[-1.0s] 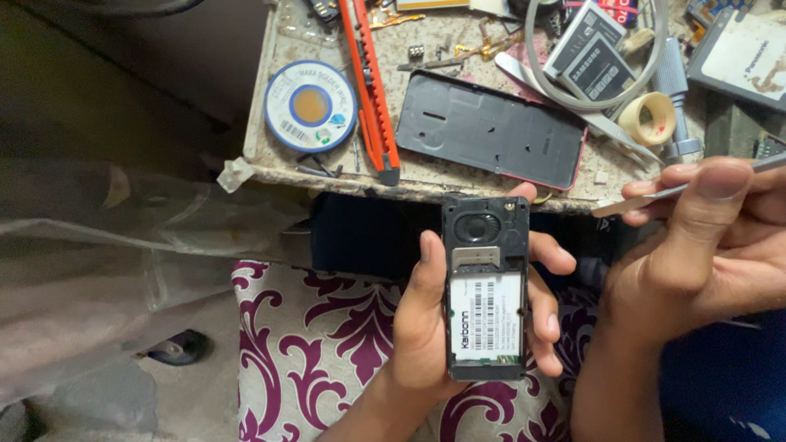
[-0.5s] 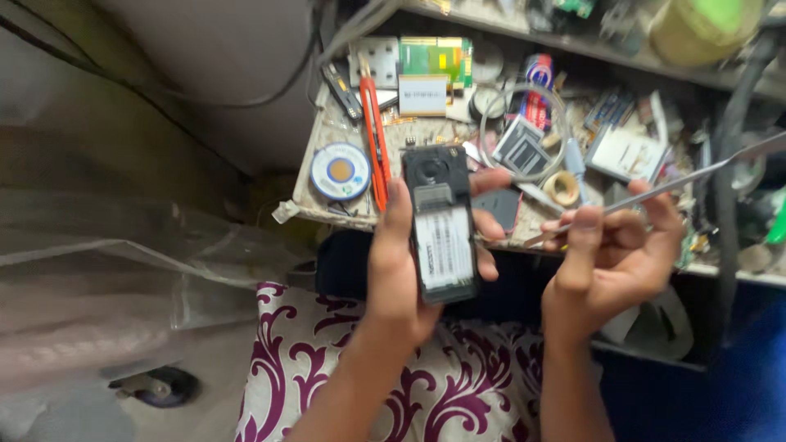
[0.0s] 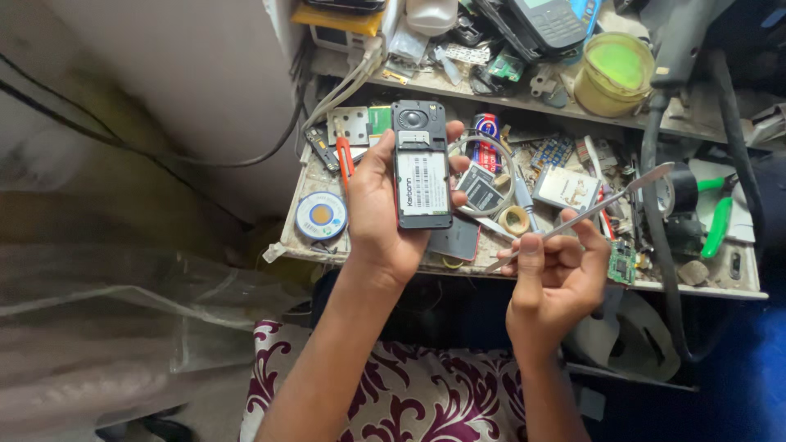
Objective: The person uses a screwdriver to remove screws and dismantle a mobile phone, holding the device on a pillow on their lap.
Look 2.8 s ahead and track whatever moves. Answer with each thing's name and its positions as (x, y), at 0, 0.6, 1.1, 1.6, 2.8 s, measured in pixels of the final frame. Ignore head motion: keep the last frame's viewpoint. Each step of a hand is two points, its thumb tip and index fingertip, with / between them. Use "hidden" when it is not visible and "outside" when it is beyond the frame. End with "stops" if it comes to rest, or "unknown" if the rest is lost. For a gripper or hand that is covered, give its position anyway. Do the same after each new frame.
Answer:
black mobile phone with open back: (421, 165) (422, 149) (426, 150) (429, 150) (427, 159)
metal pry tool: (581, 217) (583, 196) (579, 194) (579, 193) (590, 200)
left hand: (383, 133)/(434, 121) (382, 115)/(432, 96) (387, 115)/(431, 83) (390, 117)/(438, 88) (389, 128)/(438, 103)
right hand: (530, 235)/(566, 212) (532, 220)/(575, 196) (531, 217)/(571, 191) (530, 215)/(570, 191) (520, 223)/(573, 199)

